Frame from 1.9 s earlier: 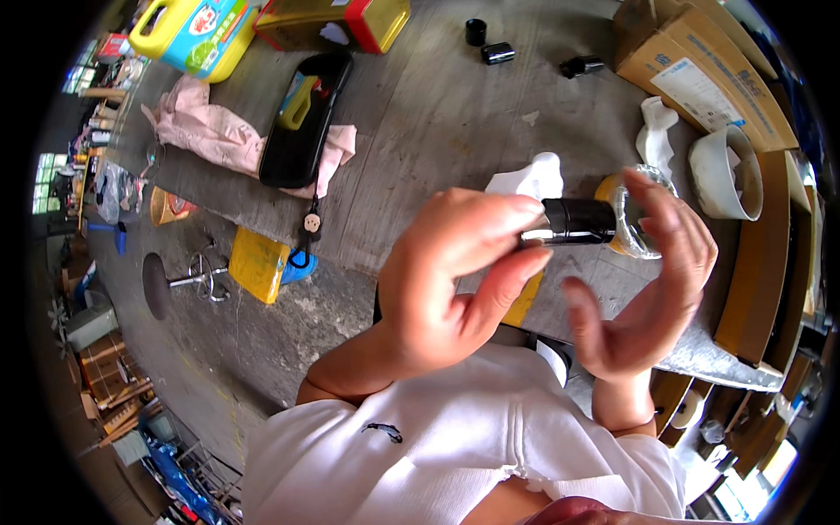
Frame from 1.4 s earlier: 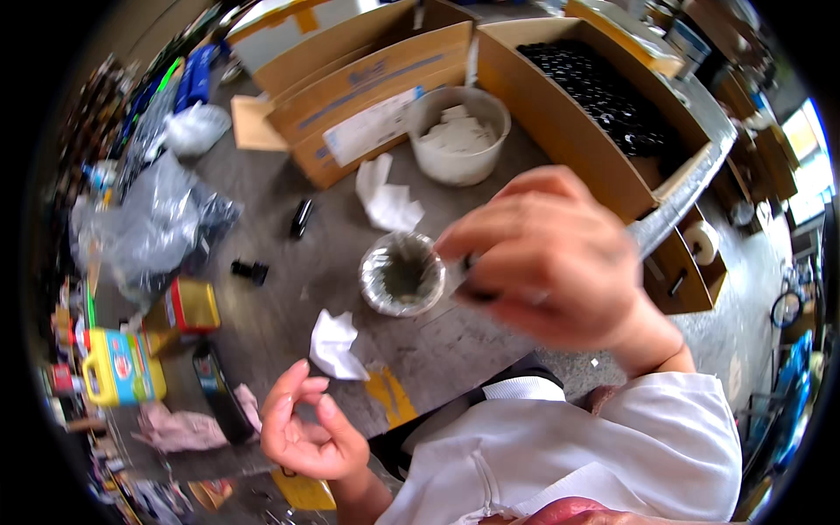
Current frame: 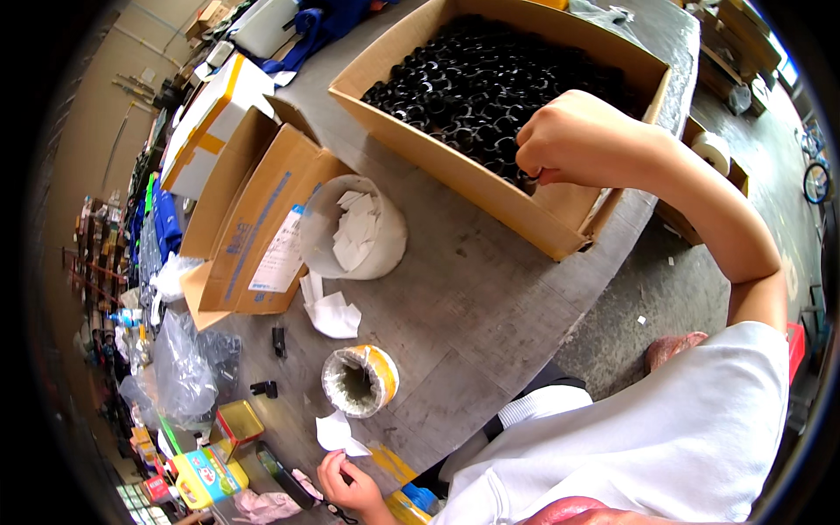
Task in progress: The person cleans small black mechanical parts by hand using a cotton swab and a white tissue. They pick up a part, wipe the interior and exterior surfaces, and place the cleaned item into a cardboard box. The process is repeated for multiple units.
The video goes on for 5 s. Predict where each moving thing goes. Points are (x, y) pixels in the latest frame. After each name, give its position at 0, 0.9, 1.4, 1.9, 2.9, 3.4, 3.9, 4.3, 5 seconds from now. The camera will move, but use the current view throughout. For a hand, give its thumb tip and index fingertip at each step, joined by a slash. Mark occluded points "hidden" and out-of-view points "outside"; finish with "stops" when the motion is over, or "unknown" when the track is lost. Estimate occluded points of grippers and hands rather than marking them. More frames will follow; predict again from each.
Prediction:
clear plastic bag of black parts: (190, 367) (190, 367) (190, 367) (192, 369) (220, 353) (216, 357) (220, 354) (199, 363) (176, 401)
left hand: (338, 459)/(340, 457) (353, 460)/(349, 458) (345, 465)/(341, 467) (167, 397)/(168, 386) (207, 350)/(198, 332) (207, 355)/(197, 333) (210, 346)/(204, 331) (178, 342)/(171, 323) (184, 433)/(170, 429)
right hand: (557, 175)/(561, 162) (458, 247)/(455, 244) (271, 289)/(256, 289) (370, 261)/(369, 254) (382, 313)/(374, 312) (387, 314)/(373, 313) (373, 325)/(363, 325) (379, 321)/(367, 321) (362, 324)/(360, 327)

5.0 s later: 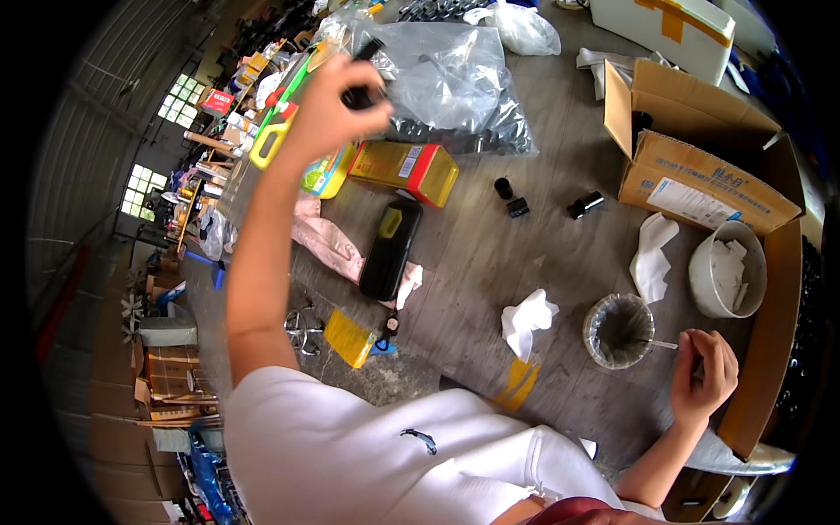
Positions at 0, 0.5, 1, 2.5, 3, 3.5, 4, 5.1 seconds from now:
handful of black plastic parts: (362, 81) (477, 221) hidden (517, 199) stops
black tubular part with metal tip: hidden hidden hidden (472, 231) (532, 230) (582, 237) (583, 253) (594, 265)
black ribbed cap: (504, 189) (504, 189) (557, 156) stops
black ribbed cap: (517, 207) (517, 207) (573, 188) (600, 157) stops
thin swab stick: (656, 344) (656, 344) (656, 344) (656, 344) (638, 330) (648, 324) (653, 318) (653, 300)
left hand: (380, 115)/(370, 94) (492, 247)/(487, 229) (560, 197)/(556, 182) (478, 233)/(467, 213) (542, 249)/(538, 208) (566, 249)/(571, 224) (560, 243)/(584, 226) (583, 270)/(598, 256)
right hand: (689, 332)/(693, 337) (684, 327)/(687, 335) (682, 323)/(685, 331) (674, 351)/(677, 339) (661, 339)/(664, 332) (669, 326)/(674, 325) (673, 320)/(675, 319) (666, 319)/(674, 316)

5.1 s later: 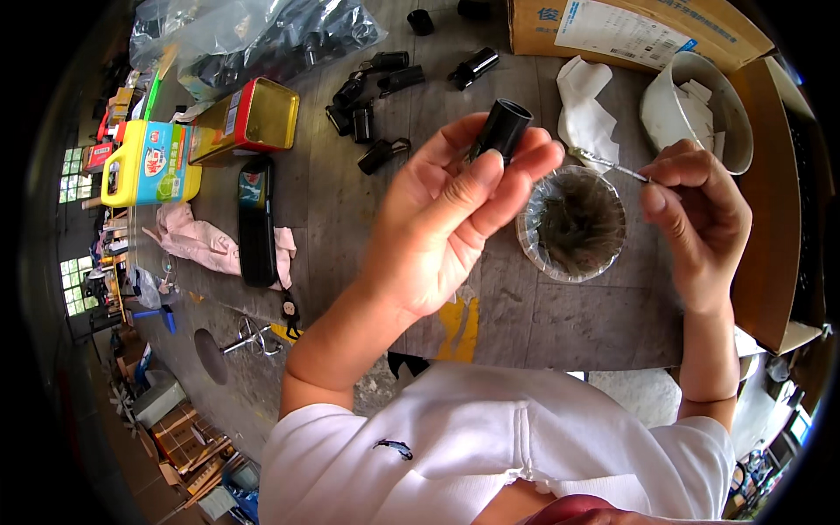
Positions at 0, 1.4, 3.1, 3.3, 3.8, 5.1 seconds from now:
black tubular part with metal tip: (499, 134) (520, 163) (513, 200) (519, 204) (518, 195) (321, 83)
thin swab stick: (614, 167) (585, 177) (584, 191) (583, 193) (573, 193) (635, 215)
left hand: (480, 145)/(502, 120) (513, 187)/(507, 156) (523, 219)/(491, 183) (516, 225)/(493, 194) (514, 221)/(486, 184) (271, 112)/(313, 101)
right hand: (645, 192)/(655, 185) (622, 199)/(632, 193) (619, 219)/(628, 217) (616, 221)/(627, 217) (610, 222)/(621, 225) (663, 179)/(671, 148)

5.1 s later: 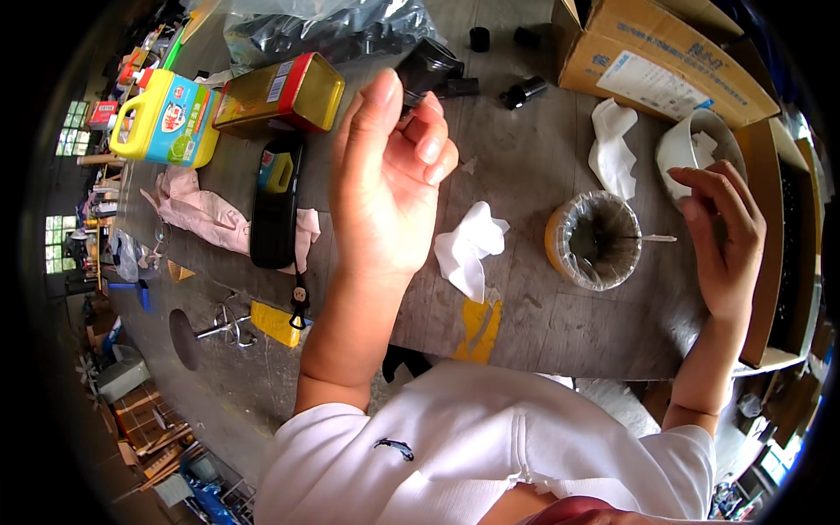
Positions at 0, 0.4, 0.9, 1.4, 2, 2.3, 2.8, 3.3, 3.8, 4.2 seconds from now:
black tubular part with metal tip: (424, 71) (387, 74) (397, 74) (543, 178) (563, 198) (568, 205) (570, 213) (566, 211) (562, 207) (569, 213)
black ribbed cap: (479, 39) (479, 39) (471, 39) (653, 172) (664, 207) (632, 219) (619, 227) (617, 228) (613, 226) (622, 232)
left hand: (365, 84)/(410, 85) (329, 94)/(383, 107) (341, 91)/(382, 115) (535, 202)/(524, 154) (556, 222)/(549, 177) (565, 231)/(561, 177) (576, 238)/(563, 189) (580, 231)/(555, 179) (581, 224)/(548, 178) (592, 237)/(559, 181)
right hand: (675, 208)/(684, 184) (545, 59)/(527, 40) (479, 44)/(465, 34) (655, 214)/(680, 155) (670, 244)/(697, 184) (625, 254)/(652, 210) (608, 274)/(633, 208) (600, 283)/(629, 206) (602, 275)/(636, 208) (610, 290)/(630, 207)

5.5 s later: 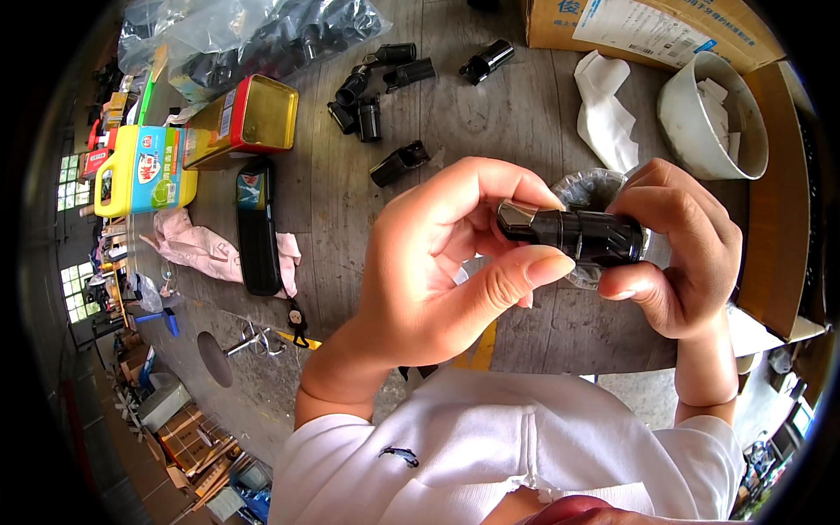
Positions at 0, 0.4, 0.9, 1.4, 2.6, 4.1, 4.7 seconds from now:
black tubular part with metal tip: (542, 228) (539, 216) (557, 204) (562, 236) (554, 215) (575, 237) (594, 206)
black ribbed cap: (612, 240) (610, 233) (623, 228) (619, 253) (605, 238) (636, 258) (604, 275)
left hand: (574, 263)/(537, 189) (554, 237)/(533, 183) (562, 256)/(528, 210) (571, 304)/(527, 266) (558, 263)/(535, 226) (570, 292)/(546, 236) (597, 333)/(576, 180)
right hand: (588, 320)/(624, 211) (593, 274)/(629, 201) (596, 273)/(636, 198) (592, 330)/(629, 217) (578, 264)/(626, 205) (600, 310)/(657, 220) (591, 279)/(628, 308)

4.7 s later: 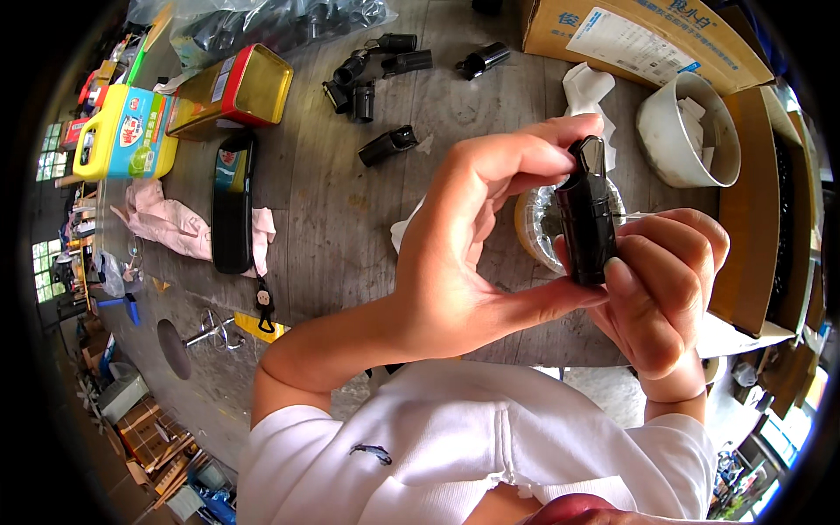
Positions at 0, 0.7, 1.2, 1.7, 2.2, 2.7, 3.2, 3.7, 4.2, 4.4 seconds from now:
black tubular part with metal tip: (584, 186) (507, 153) (516, 163) (520, 148) (535, 139) (566, 149) (562, 145) (560, 158) (553, 175) (560, 166)
black ribbed cap: (592, 249) (507, 212) (520, 221) (527, 199) (537, 196) (557, 226) (554, 222) (552, 224) (531, 221) (537, 226)
small white paper piece: hidden hidden (680, 114) (698, 103) (678, 83) (627, 157) (618, 164) (593, 182) (567, 202) (575, 195)
left hand: (583, 309)/(576, 153) (528, 254)/(473, 100) (538, 263)/(493, 129) (543, 236)/(502, 114) (549, 239)/(511, 104) (563, 279)/(543, 119) (557, 288)/(534, 116) (568, 253)/(434, 17) (529, 231)/(423, 7) (543, 238)/outside
right hand: (573, 262)/(618, 275) (682, 132)/(683, 112) (688, 110)/(689, 97) (716, 104)/(716, 98) (705, 89)/(694, 59) (657, 159)/(669, 132) (640, 180)/(661, 144) (615, 198)/(640, 181) (607, 217)/(611, 201) (589, 211)/(606, 190)

